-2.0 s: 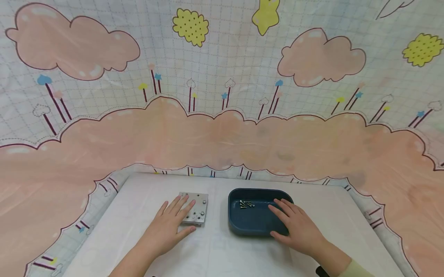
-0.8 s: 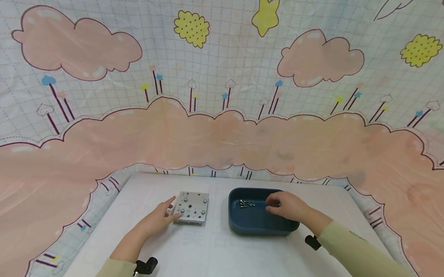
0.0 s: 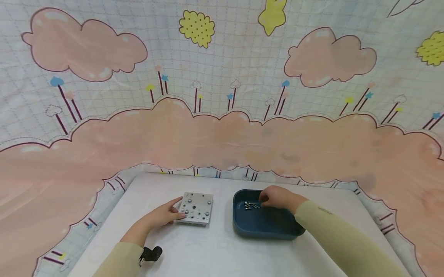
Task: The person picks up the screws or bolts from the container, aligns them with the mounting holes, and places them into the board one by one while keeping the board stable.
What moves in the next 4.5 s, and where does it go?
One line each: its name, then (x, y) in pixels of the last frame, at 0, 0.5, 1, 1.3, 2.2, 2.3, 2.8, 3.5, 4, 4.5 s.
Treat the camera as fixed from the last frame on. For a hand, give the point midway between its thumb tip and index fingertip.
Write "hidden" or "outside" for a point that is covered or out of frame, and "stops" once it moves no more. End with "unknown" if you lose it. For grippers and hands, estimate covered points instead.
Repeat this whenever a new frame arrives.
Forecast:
small silver screw: (257, 206) (257, 206) (257, 206) (257, 206) (258, 205) (258, 204) (258, 199) (254, 194) (235, 191) (211, 189)
right hand: (256, 205) (254, 207) (253, 208) (255, 207) (255, 207) (254, 204) (252, 195) (249, 191) (230, 188) (206, 187)

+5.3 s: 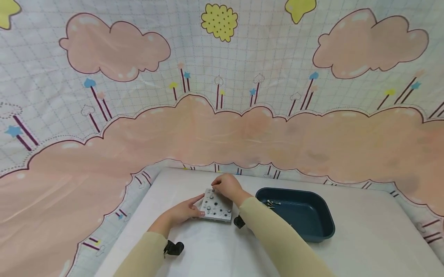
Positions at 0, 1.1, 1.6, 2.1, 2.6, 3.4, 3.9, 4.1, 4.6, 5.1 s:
right hand: (208, 187) (208, 189) (214, 181) (235, 184) (265, 196) (266, 206) (264, 206) (264, 206) (264, 208) (268, 205)

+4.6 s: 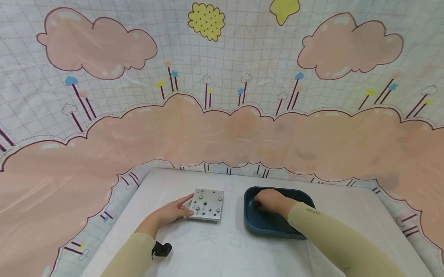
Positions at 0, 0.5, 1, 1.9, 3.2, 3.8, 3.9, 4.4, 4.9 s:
small silver screw: hidden (260, 200) (260, 194) (245, 191) (214, 190) stops
right hand: (253, 208) (257, 204) (255, 197) (238, 191) (210, 188) (209, 189) (208, 189) (208, 192) (210, 188)

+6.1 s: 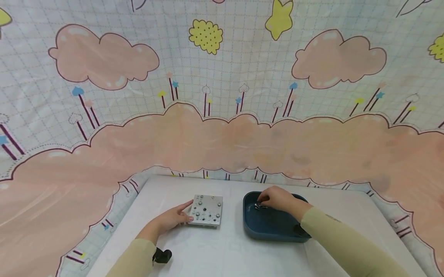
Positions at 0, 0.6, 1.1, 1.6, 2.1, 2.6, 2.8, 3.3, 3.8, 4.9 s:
small silver screw: hidden (264, 207) (264, 207) (263, 207) (264, 206) (261, 199) (258, 197) (248, 195) (229, 194) (198, 195)
right hand: (255, 203) (262, 208) (261, 210) (260, 212) (261, 209) (256, 200) (254, 198) (243, 195) (223, 195) (195, 197)

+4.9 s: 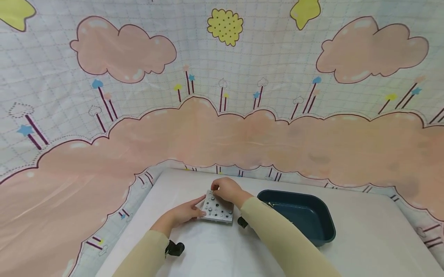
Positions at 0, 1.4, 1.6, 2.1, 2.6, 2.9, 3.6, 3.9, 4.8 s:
right hand: (208, 193) (204, 193) (205, 193) (213, 188) (245, 191) (267, 198) (271, 206) (271, 206) (272, 210)

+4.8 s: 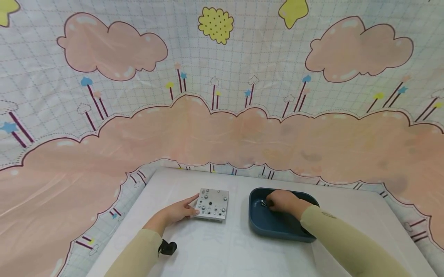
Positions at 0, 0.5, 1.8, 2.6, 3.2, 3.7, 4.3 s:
small silver screw: (267, 204) (268, 201) (227, 191) (204, 200) stops
right hand: (264, 208) (265, 204) (222, 190) (199, 198) (197, 200) (196, 200) (213, 192)

